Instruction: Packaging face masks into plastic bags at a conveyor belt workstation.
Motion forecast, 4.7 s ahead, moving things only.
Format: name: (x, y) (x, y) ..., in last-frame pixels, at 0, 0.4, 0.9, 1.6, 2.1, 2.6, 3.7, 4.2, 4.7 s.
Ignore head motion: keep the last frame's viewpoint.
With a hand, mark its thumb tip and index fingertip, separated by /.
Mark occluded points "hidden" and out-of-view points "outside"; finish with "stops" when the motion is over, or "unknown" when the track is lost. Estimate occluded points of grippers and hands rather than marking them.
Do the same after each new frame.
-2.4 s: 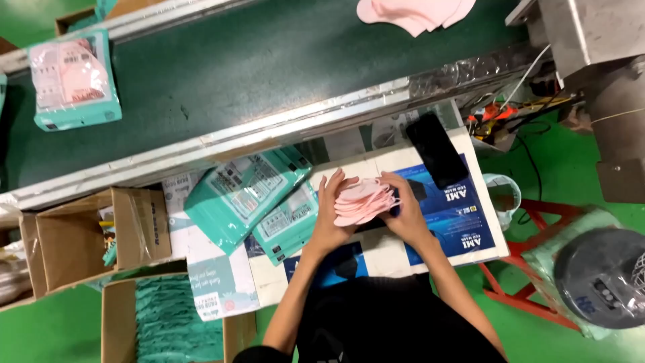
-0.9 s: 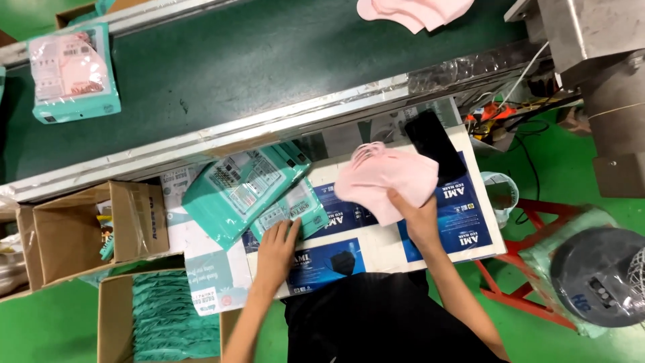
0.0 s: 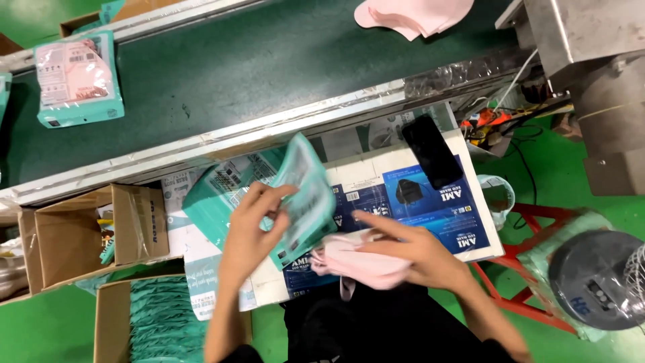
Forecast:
stack of pink face masks: (361, 260) (399, 190) (372, 210) (345, 202) (335, 201) (364, 237) (372, 239) (370, 239) (352, 242)
teal plastic mask bag: (304, 197) (298, 182) (312, 187) (332, 186) (342, 198) (362, 235) (373, 236) (368, 237) (353, 239)
left hand: (289, 214)/(296, 192) (335, 205)/(331, 184) (353, 205)/(350, 191) (377, 228)/(380, 210) (369, 232)/(371, 220) (349, 225)/(348, 207) (352, 241)/(357, 233) (328, 241)/(340, 233) (303, 233)/(305, 226)
right hand: (379, 270)/(357, 246) (396, 203)/(402, 191) (373, 218)/(373, 204) (367, 211)/(367, 189) (359, 211)/(361, 200) (373, 232)/(368, 219) (385, 231)/(377, 224) (390, 227)/(388, 218) (397, 232)/(394, 223)

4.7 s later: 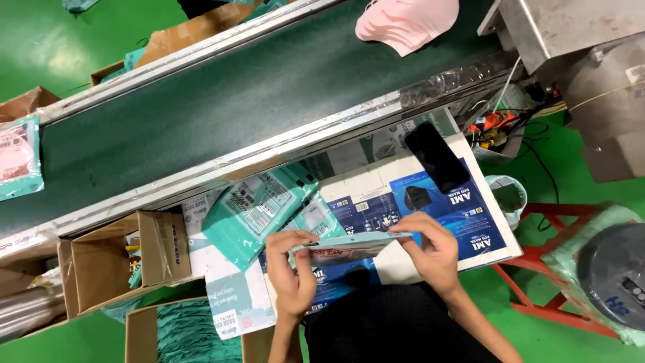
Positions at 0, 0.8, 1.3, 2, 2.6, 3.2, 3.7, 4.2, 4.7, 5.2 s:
stack of pink face masks: (348, 251) (226, 110) (110, 150) stops
teal plastic mask bag: (348, 248) (227, 113) (107, 154) stops
stack of pink face masks: (408, 22) (408, 22) (408, 22) (262, 99) (340, 201) (358, 220) (355, 203) (398, 196) (337, 290) (376, 257)
teal plastic mask bag: (310, 222) (310, 222) (310, 222) (310, 222) (310, 222) (310, 222) (310, 222) (292, 236) (279, 236) (272, 209)
left hand: (304, 248)/(305, 241) (282, 173)/(271, 158) (334, 245)/(334, 237) (307, 215)/(292, 199) (347, 220)/(342, 203) (367, 234)/(343, 199) (366, 230)/(342, 205) (309, 269)/(311, 244) (308, 260)/(312, 241) (315, 240)/(318, 214)
right hand: (396, 240)/(391, 231) (445, 207)/(447, 190) (393, 199)/(400, 187) (279, 123)/(265, 99) (359, 206)/(383, 164) (365, 235)/(371, 202) (379, 227)/(383, 201) (404, 207)/(408, 192) (369, 293)/(335, 278) (391, 266)/(377, 241)

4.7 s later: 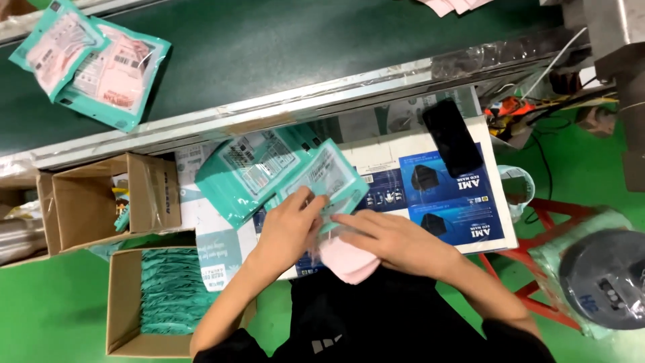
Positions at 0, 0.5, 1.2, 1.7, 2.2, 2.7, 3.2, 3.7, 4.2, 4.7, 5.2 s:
stack of pink face masks: (349, 255) (391, 231) (364, 191) (328, 175) (372, 224) (369, 213) (369, 214) (359, 212) (349, 209) (346, 207) (246, 35)
teal plastic mask bag: (319, 189) (334, 153) (330, 161) (339, 176) (378, 221) (374, 208) (374, 206) (362, 207) (352, 204) (347, 203) (245, 40)
left hand: (317, 220)/(326, 201) (331, 201)/(341, 175) (355, 192)/(354, 179) (364, 210)/(365, 193) (363, 213)/(371, 190) (359, 209)/(360, 202) (363, 216)/(365, 206) (340, 212)/(345, 204) (329, 210)/(332, 203) (315, 199)/(316, 194) (248, 125)/(253, 121)
right hand: (374, 263)/(344, 242) (401, 242)/(391, 214) (368, 195)/(369, 175) (354, 194)/(358, 178) (380, 226)/(374, 211) (383, 211)/(379, 198) (382, 215)/(378, 204) (378, 207)/(374, 193) (383, 202)/(375, 189) (395, 195)/(390, 184) (422, 178)/(419, 165)

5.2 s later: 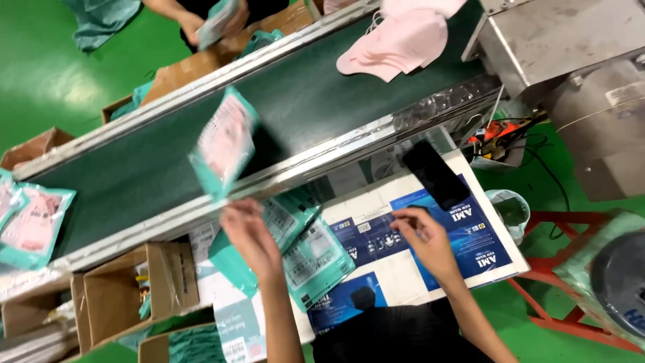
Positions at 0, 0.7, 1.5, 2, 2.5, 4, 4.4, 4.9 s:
stack of pink face masks: (225, 139) (134, 182) stops
teal plastic mask bag: (225, 143) (134, 186) stops
stack of pink face masks: (395, 46) (395, 46) (395, 46) (395, 46) (280, 103) (373, 231) (378, 225) (403, 219)
left hand: (233, 215)/(238, 209) (369, 266)/(369, 260) (364, 269)/(362, 261) (364, 274)/(364, 266) (363, 272)/(363, 263) (387, 253)/(359, 209) (374, 245)/(369, 224) (326, 298)/(327, 273)
right hand: (401, 224)/(396, 212) (387, 223)/(389, 221) (384, 219)/(393, 227) (384, 228)/(387, 225) (262, 147)/(273, 91) (388, 250)/(393, 213) (392, 242)/(401, 215) (409, 230)/(416, 210)

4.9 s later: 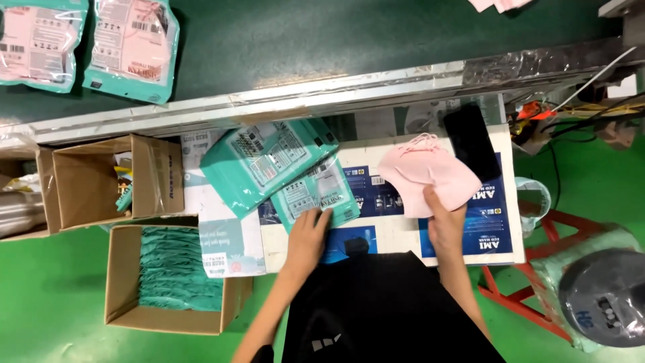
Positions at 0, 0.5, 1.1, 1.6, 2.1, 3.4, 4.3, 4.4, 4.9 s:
stack of pink face masks: (428, 177) (379, 261) (404, 248) (390, 199) (345, 183) (395, 211) (391, 218) (392, 216) (386, 215)
teal plastic mask bag: (314, 196) (316, 196) (332, 165) (339, 172) (347, 178) (393, 205) (388, 213) (389, 208) (383, 211)
left hand: (319, 232)/(327, 208) (325, 224)/(330, 208) (334, 196)/(344, 177) (389, 200)/(387, 183) (393, 222)/(400, 207) (393, 219)/(399, 209) (377, 225)/(391, 213) (378, 225)/(393, 212) (374, 223)/(389, 206)
right hand: (428, 189)/(440, 171) (401, 264)/(383, 240) (399, 262)/(397, 239) (389, 211)/(390, 196) (380, 197)/(380, 177) (413, 220)/(414, 210) (406, 224)/(407, 207) (405, 226)/(401, 214) (403, 219)/(401, 211)

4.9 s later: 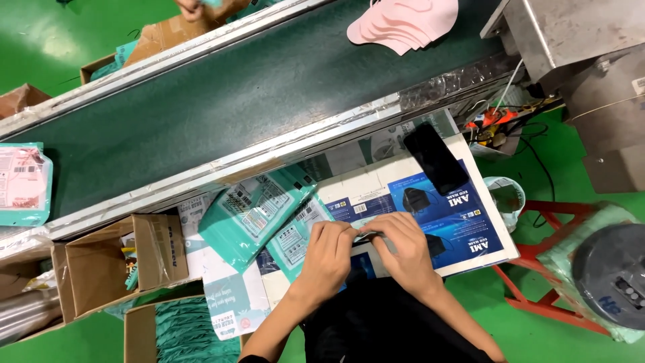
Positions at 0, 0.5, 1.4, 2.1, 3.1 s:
stack of pink face masks: (364, 238) (361, 245) (353, 244) (337, 246) (174, 139)
teal plastic mask bag: (364, 236) (360, 240) (351, 240) (335, 241) (169, 140)
left hand: (349, 247)/(355, 227) (351, 245)/(348, 238) (331, 249)/(331, 246) (300, 248)/(296, 245) (155, 183)/(104, 190)
right hand: (373, 237)/(367, 229) (371, 245)/(363, 235) (377, 236)/(372, 228) (376, 232)/(370, 221) (331, 170)/(328, 147)

